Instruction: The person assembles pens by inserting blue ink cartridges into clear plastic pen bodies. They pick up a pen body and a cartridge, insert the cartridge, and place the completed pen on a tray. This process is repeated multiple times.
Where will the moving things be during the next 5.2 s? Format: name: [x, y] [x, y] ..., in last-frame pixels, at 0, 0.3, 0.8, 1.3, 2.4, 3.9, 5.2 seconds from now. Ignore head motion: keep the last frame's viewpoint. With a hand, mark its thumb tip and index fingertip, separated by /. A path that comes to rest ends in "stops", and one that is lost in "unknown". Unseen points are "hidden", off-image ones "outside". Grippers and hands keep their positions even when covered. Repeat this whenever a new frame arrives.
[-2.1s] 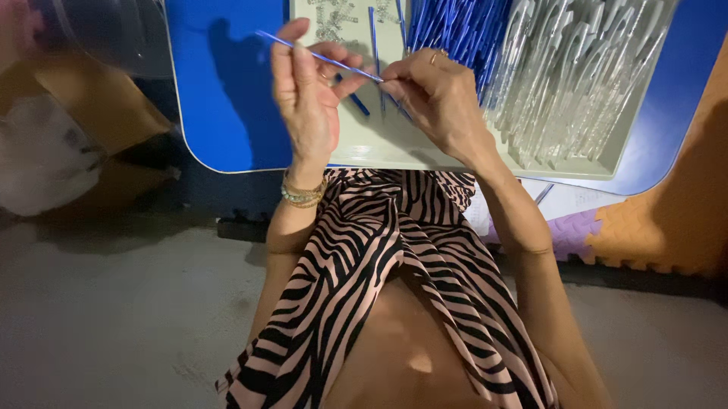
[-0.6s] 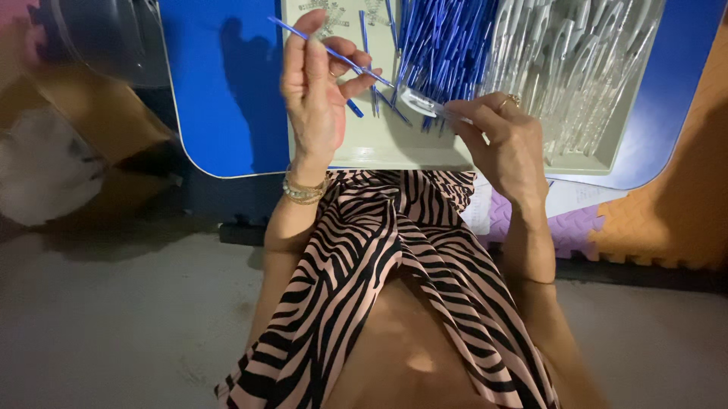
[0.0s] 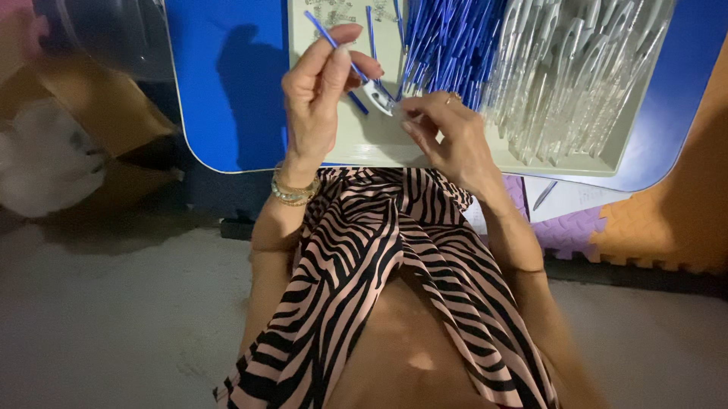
thin blue ink cartridge: [340, 50] [371, 91] [309, 100] hidden hidden hidden hidden
clear pen body with white top: [396, 111] [374, 93] [300, 86] [357, 86] [402, 97] [408, 110] [411, 116]
blue pen plunger: [354, 98] [349, 92] [343, 85] [399, 88] [468, 50] [461, 74] [444, 87]
left hand: [346, 55]/[361, 33] [369, 93]/[347, 35] [296, 75]/[298, 40] [380, 84]/[385, 56] [409, 104]/[420, 68] [416, 119]/[431, 80] [422, 130]/[442, 90]
right hand: [407, 120]/[404, 106] [384, 112]/[383, 94] [362, 97]/[349, 67] [397, 93]/[391, 66] [466, 45]/[485, 26] [462, 64]/[477, 62] [449, 80]/[448, 81]

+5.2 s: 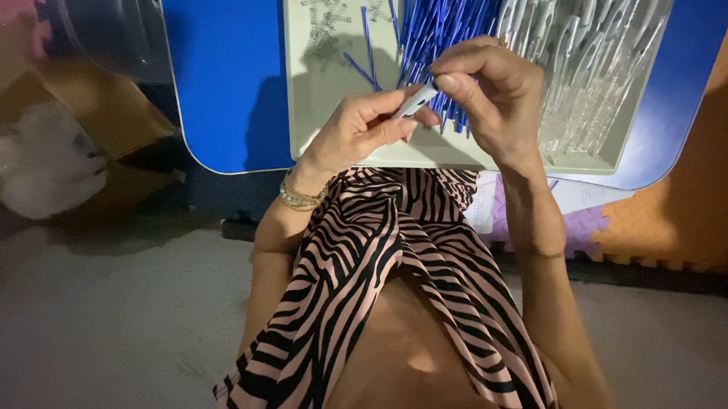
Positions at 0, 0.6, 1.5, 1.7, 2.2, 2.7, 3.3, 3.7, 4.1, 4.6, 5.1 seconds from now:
clear pen body with white top: [403, 112] [388, 108] hidden hidden hidden hidden hidden hidden hidden hidden hidden
blue pen plunger: [433, 83] [410, 72] hidden hidden hidden hidden hidden hidden hidden hidden hidden
thin blue ink cartridge: [371, 57] [371, 57] [371, 57] [371, 57] [371, 57] [371, 57] [371, 57] [360, 52] [299, 48] [291, 50] [404, 85]
clear pen body with white top: hidden hidden hidden hidden hidden [494, 59] [377, 122] [373, 122] [373, 122] [373, 122] hidden
left hand: [414, 127]/[433, 87] [390, 101]/[408, 112] [179, 138]/[163, 39] [119, 9]/[119, 28] [294, 9]/[298, 8] [317, 39]/[321, 22] [328, 81]/[315, 52] [361, 72]/[353, 44] [325, 51]/[328, 39] [314, 56]/[316, 35] [395, 94]/[401, 69]
right hand: [439, 76]/[438, 77] [427, 81]/[421, 56] [490, 73]/[469, 57] [476, 78]/[467, 72] [428, 83]/[439, 71] [488, 85]/[502, 64] [390, 133]/[395, 123] [374, 74]/[395, 83] [397, 14]/[392, 14] [389, 23]/[395, 19] [451, 130]/[453, 130]

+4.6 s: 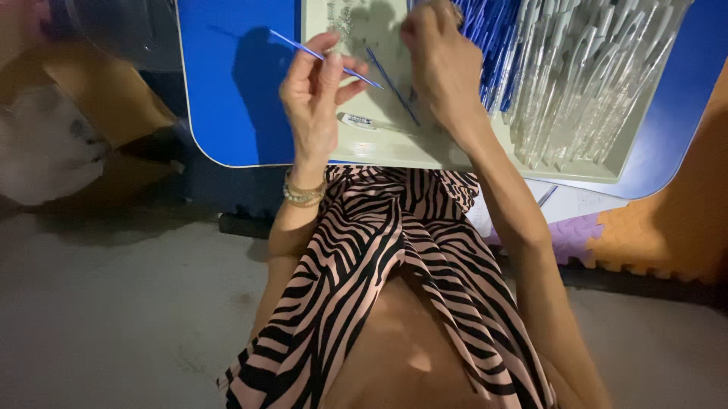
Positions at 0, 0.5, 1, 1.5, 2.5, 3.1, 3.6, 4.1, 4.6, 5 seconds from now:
thin blue ink cartridge: [326, 59] [416, 101] [416, 109] [412, 114] [374, 87] [401, 86] hidden hidden hidden hidden
clear pen body with white top: [390, 127] hidden hidden hidden [468, 141] [462, 148] [458, 144] [436, 132] [429, 116] [436, 114]
blue pen plunger: hidden hidden hidden hidden hidden hidden hidden hidden [488, 80] [470, 118]
small metal spring: hidden [464, 139] [456, 149] [451, 146] [425, 120] hidden hidden hidden hidden hidden
left hand: [336, 61]/[338, 40] [418, 103]/[424, 79] [417, 114]/[429, 87] [415, 121]/[430, 94] [381, 93]/[387, 58] [409, 97]/[420, 60] [446, 144]/[460, 104] [441, 126]/[456, 95] [445, 117]/[452, 80] [456, 110]/[459, 99]
right hand: [407, 31]/[414, 27] [469, 141]/[470, 140] [463, 148]/[472, 149] [452, 153]/[466, 152] [474, 147]/[476, 136] [467, 150]/[470, 140] [455, 152]/[455, 142] [497, 75]/[515, 58] [493, 100]/[493, 90] [485, 126]/[474, 116]

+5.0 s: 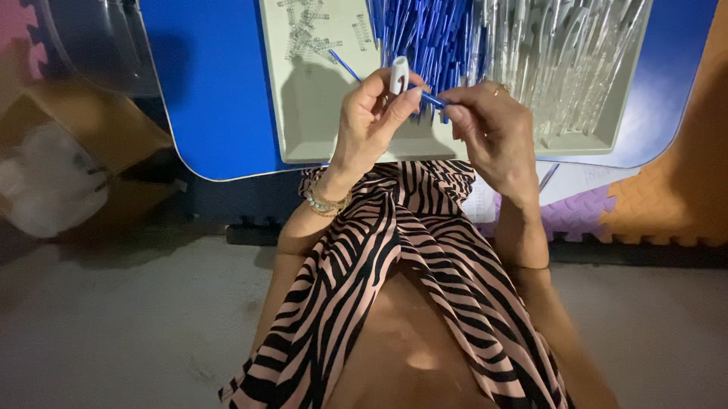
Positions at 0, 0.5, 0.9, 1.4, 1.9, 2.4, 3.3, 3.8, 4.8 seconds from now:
clear pen body with white top: [395, 102] [402, 105] [413, 112] [413, 120] [415, 124] [419, 128] [417, 129] stops
blue pen plunger: [435, 102] [437, 102] [490, 47] [478, 56] [468, 70] [463, 80] [465, 85] [465, 91] [497, 78]
left hand: [416, 96]/[421, 85] [421, 108]/[429, 85] [422, 115]/[430, 76] [424, 126]/[433, 82] [420, 129]/[434, 87] [425, 133]/[440, 91] [426, 137]/[439, 92] [425, 134]/[438, 96] [425, 141]/[442, 102]
right hand: [449, 109]/[440, 100] [436, 122]/[439, 94] [491, 47]/outside [478, 56]/[492, 12] [468, 67]/[467, 30] [455, 81]/[474, 54] [461, 82]/[482, 61] [454, 91]/[484, 72] [506, 66]/[537, 44]

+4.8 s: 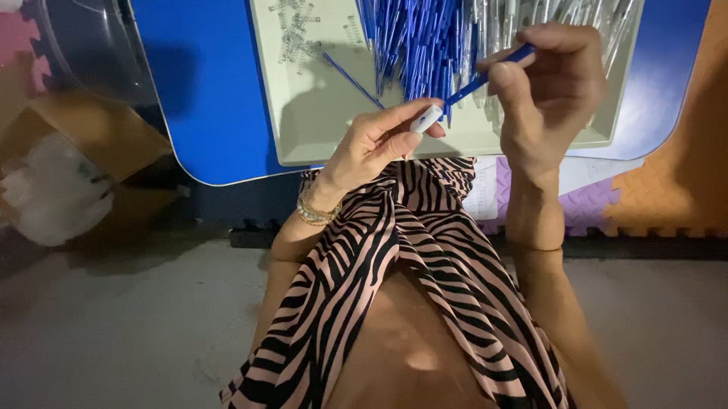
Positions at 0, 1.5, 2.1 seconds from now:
blue pen plunger: [488, 75] [459, 96] [441, 112]
right hand: [497, 62]/[528, 39] [460, 94]/[477, 75] [453, 126]/[442, 102]

